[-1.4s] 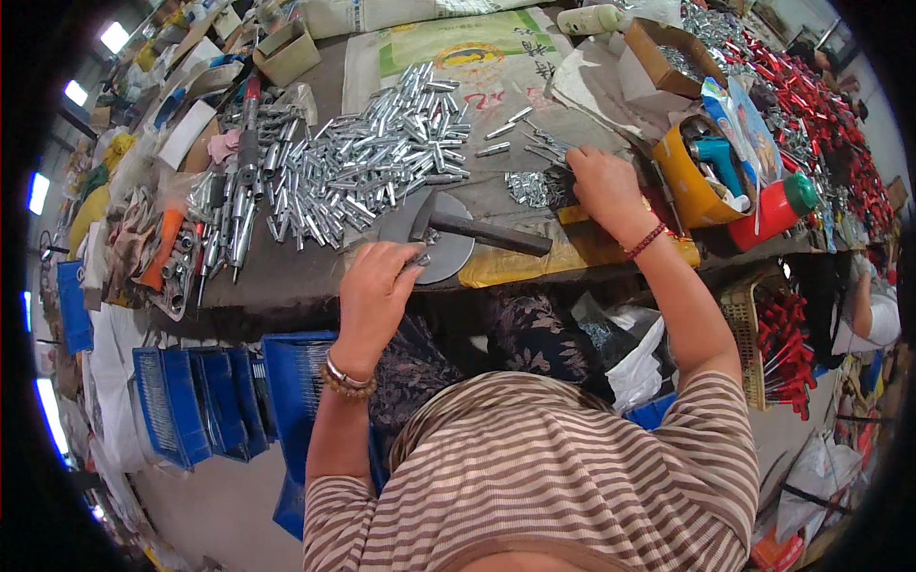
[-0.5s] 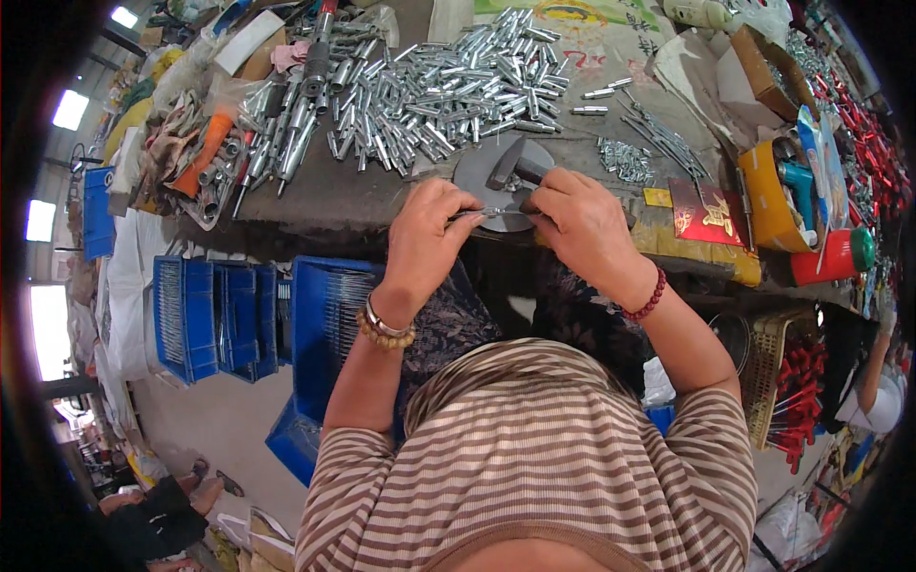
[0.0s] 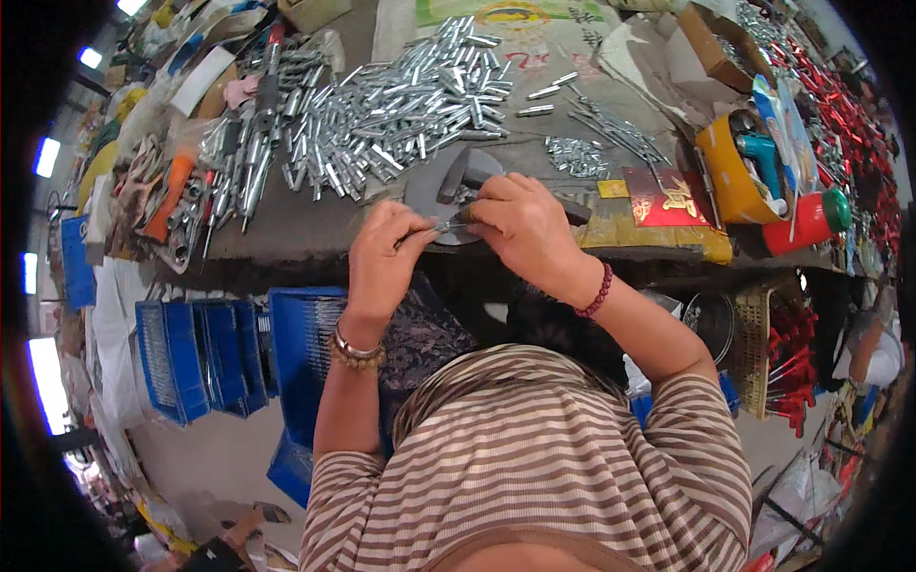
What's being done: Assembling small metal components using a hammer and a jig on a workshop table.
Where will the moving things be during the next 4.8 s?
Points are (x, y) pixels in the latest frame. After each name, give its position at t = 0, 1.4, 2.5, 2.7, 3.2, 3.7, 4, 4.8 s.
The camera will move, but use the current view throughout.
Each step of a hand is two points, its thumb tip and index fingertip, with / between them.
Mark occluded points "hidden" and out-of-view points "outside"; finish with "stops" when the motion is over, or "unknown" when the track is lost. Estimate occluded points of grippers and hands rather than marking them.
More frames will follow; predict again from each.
dark-handled hammer: (479, 176) (479, 176) (479, 176) (479, 176) (496, 174) (508, 172) (490, 179) (487, 187)
small chrome socket: (437, 227) (444, 227) (448, 222) (441, 224) (447, 220) (452, 215) (445, 224) (447, 227)
thin steel rod: (461, 223) (487, 221) (461, 219) (454, 222) (467, 217) (479, 212) (489, 216) (475, 223)
left hand: (431, 235)/(431, 223) (432, 235)/(431, 224) (439, 232)/(436, 224) (429, 232)/(430, 223) (440, 226)/(442, 219) (452, 224)/(450, 220) (437, 230)/(434, 224) (441, 235)/(437, 225)
right hand: (484, 224)/(486, 215) (577, 174)/(585, 164) (473, 219)/(470, 209) (466, 221)/(460, 212) (472, 206)/(462, 206) (538, 182)/(531, 154) (536, 206)/(530, 177) (515, 223)/(504, 206)

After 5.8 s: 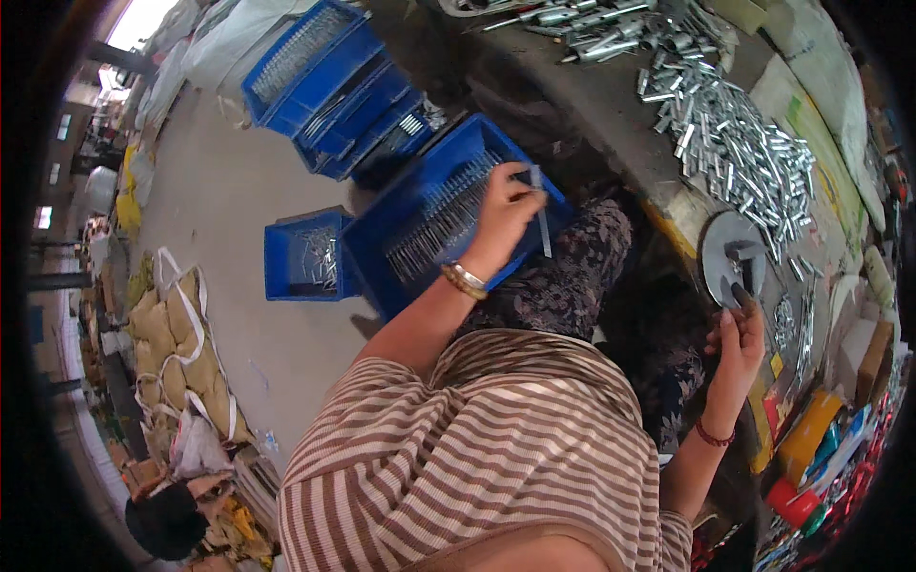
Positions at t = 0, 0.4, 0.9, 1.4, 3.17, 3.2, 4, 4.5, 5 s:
left hand: (542, 199)/(526, 171) (431, 228)/(415, 220) (427, 208)/(412, 204) (663, 151)/(665, 118) (687, 254)/(694, 245) (687, 255)/(693, 245) (692, 252)/(696, 245) (687, 263)/(693, 255) (685, 250)/(694, 248)
right hand: (726, 315)/(738, 292) (730, 312)/(740, 292) (730, 314)/(736, 297) (710, 318)/(714, 302) (726, 302)/(729, 301) (726, 302)/(729, 301) (773, 328)/(778, 328) (763, 327)/(769, 325) (717, 271)/(727, 250)

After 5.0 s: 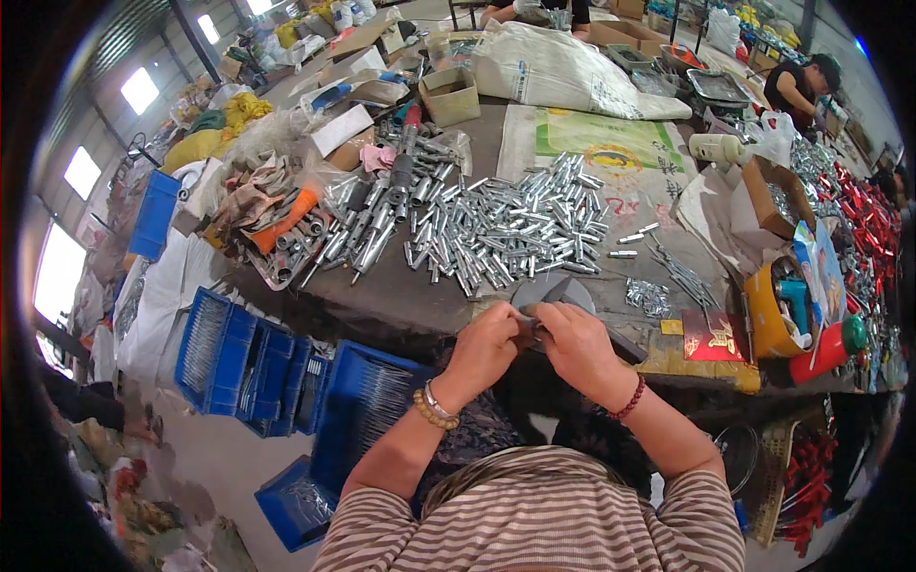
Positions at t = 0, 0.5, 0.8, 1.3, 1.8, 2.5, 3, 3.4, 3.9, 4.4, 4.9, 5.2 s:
dark-handled hammer: (558, 293) (558, 293) (558, 293) (582, 309) (572, 331) (571, 311) (586, 322) stops
small chrome socket: hidden hidden hidden (535, 334) (536, 333) (534, 336) (535, 334) (525, 339) (372, 432) hidden hidden hidden
thin steel rod: hidden hidden hidden (569, 339) (562, 338) (567, 336) (553, 370) (536, 379) hidden hidden hidden hidden
left hand: (519, 338)/(524, 332) (521, 340)/(522, 333) (522, 341)/(524, 335) (526, 339)/(524, 330) (525, 339)/(524, 330) (526, 341)/(524, 333) (527, 353)/(521, 326) (529, 359)/(508, 331) (384, 431)/(371, 428) (367, 436)/(359, 435) (429, 315)/(415, 298) (465, 291)/(443, 259)
right hand: (547, 332)/(538, 315) (554, 338)/(547, 320) (553, 347)/(545, 333) (603, 330)/(600, 308) (599, 355)/(585, 337) (595, 334)/(585, 314) (561, 394)/(566, 377) (542, 403)/(542, 386) (583, 357)/(579, 339) (582, 364)/(579, 347) (555, 386)/(548, 372) (588, 382)/(591, 372)

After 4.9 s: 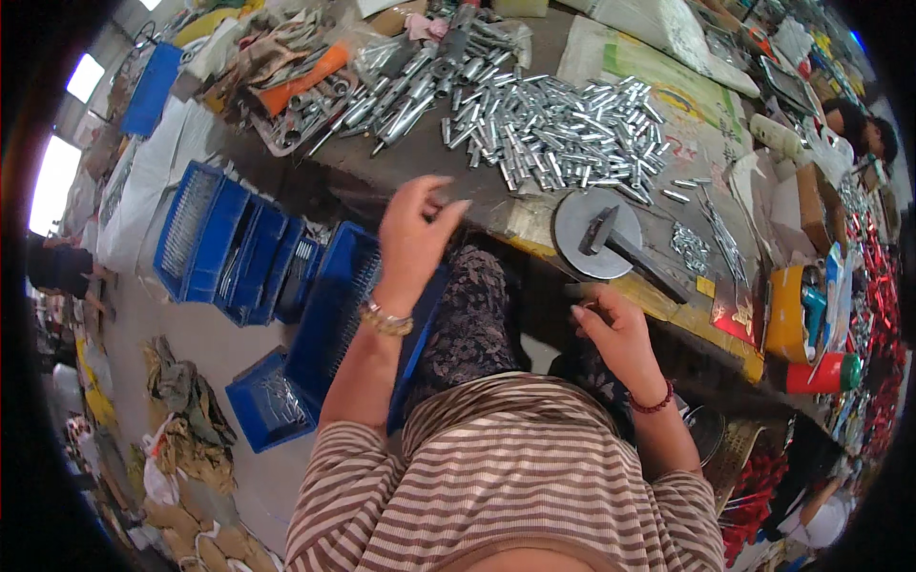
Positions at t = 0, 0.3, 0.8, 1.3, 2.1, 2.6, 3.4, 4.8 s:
small chrome socket: hidden hidden (519, 193) (565, 243) (566, 247) (565, 253) (563, 251) (571, 253)
left hand: (452, 205)/(439, 183) (496, 186)/(478, 146) (512, 222)/(511, 180) (556, 252)/(565, 237) (559, 253)/(559, 243) (556, 257)/(559, 247) (547, 252)/(559, 243) (560, 255)/(565, 246)
right hand: (577, 312)/(572, 294) (613, 317)/(616, 306) (718, 253)/(720, 247) (705, 260)/(710, 247) (610, 277)/(616, 268) (612, 275)/(616, 265) (681, 271)/(687, 265) (591, 260)/(599, 249)

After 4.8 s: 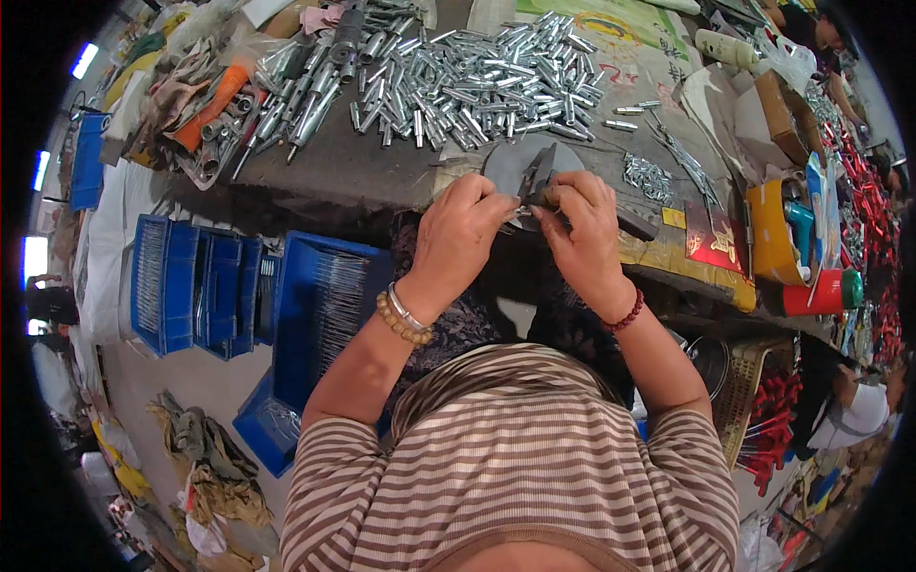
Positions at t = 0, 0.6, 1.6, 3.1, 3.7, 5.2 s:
dark-handled hammer: (547, 170) (575, 189) (578, 176) stops
thin steel rod: (532, 212) (559, 216) (541, 238) hidden hidden hidden
left hand: (505, 215)/(509, 205) (501, 215)/(507, 201) (500, 218)/(507, 196) (327, 344)/(316, 343) (394, 177)/(375, 157) (498, 214)/(499, 202)
right hand: (541, 214)/(546, 201) (600, 219)/(597, 194) (562, 257)/(572, 246) (552, 249)/(546, 231) (527, 281)/(520, 260) (574, 231)/(575, 221)

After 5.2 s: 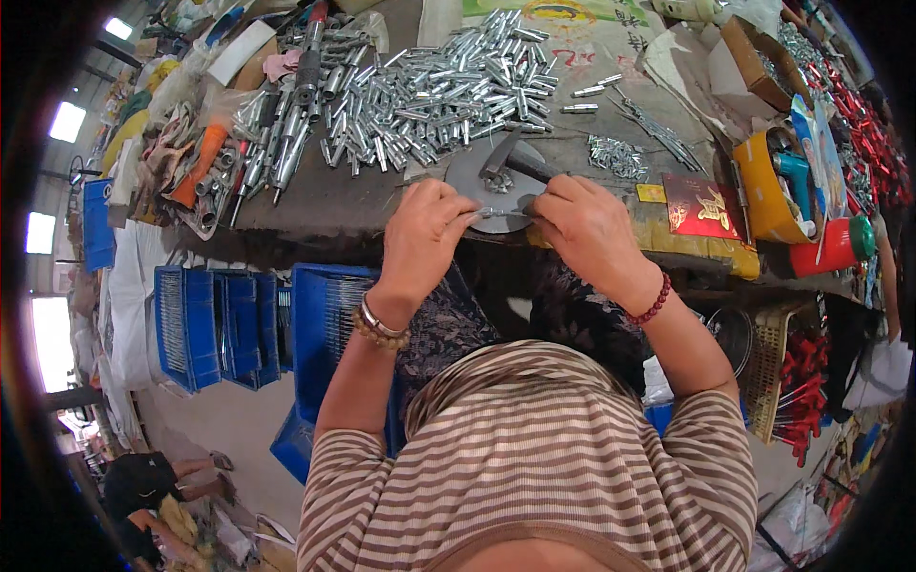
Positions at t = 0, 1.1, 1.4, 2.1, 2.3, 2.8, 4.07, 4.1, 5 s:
small chrome socket: (478, 214) (481, 214) (483, 215) (485, 213) (485, 213) (486, 212) (485, 216) (487, 216) (347, 319)
thin steel rod: (510, 213) (523, 214) (526, 213) (498, 212) (499, 211) hidden (514, 242) (516, 246) (382, 335)
left hand: (469, 220)/(468, 209) (470, 221)/(470, 212) (469, 221)/(471, 211) (473, 221)/(471, 209) (474, 221)/(471, 209) (475, 219)/(472, 209) (473, 222)/(473, 203) (472, 223)/(471, 202) (360, 323)/(344, 318)
right hand: (546, 225)/(544, 215) (592, 174)/(591, 164) (597, 166)/(599, 159) (506, 210)/(506, 200) (505, 210)/(506, 200) (507, 212)/(505, 202) (540, 253)/(547, 240) (537, 259)/(543, 246) (560, 213)/(553, 190)

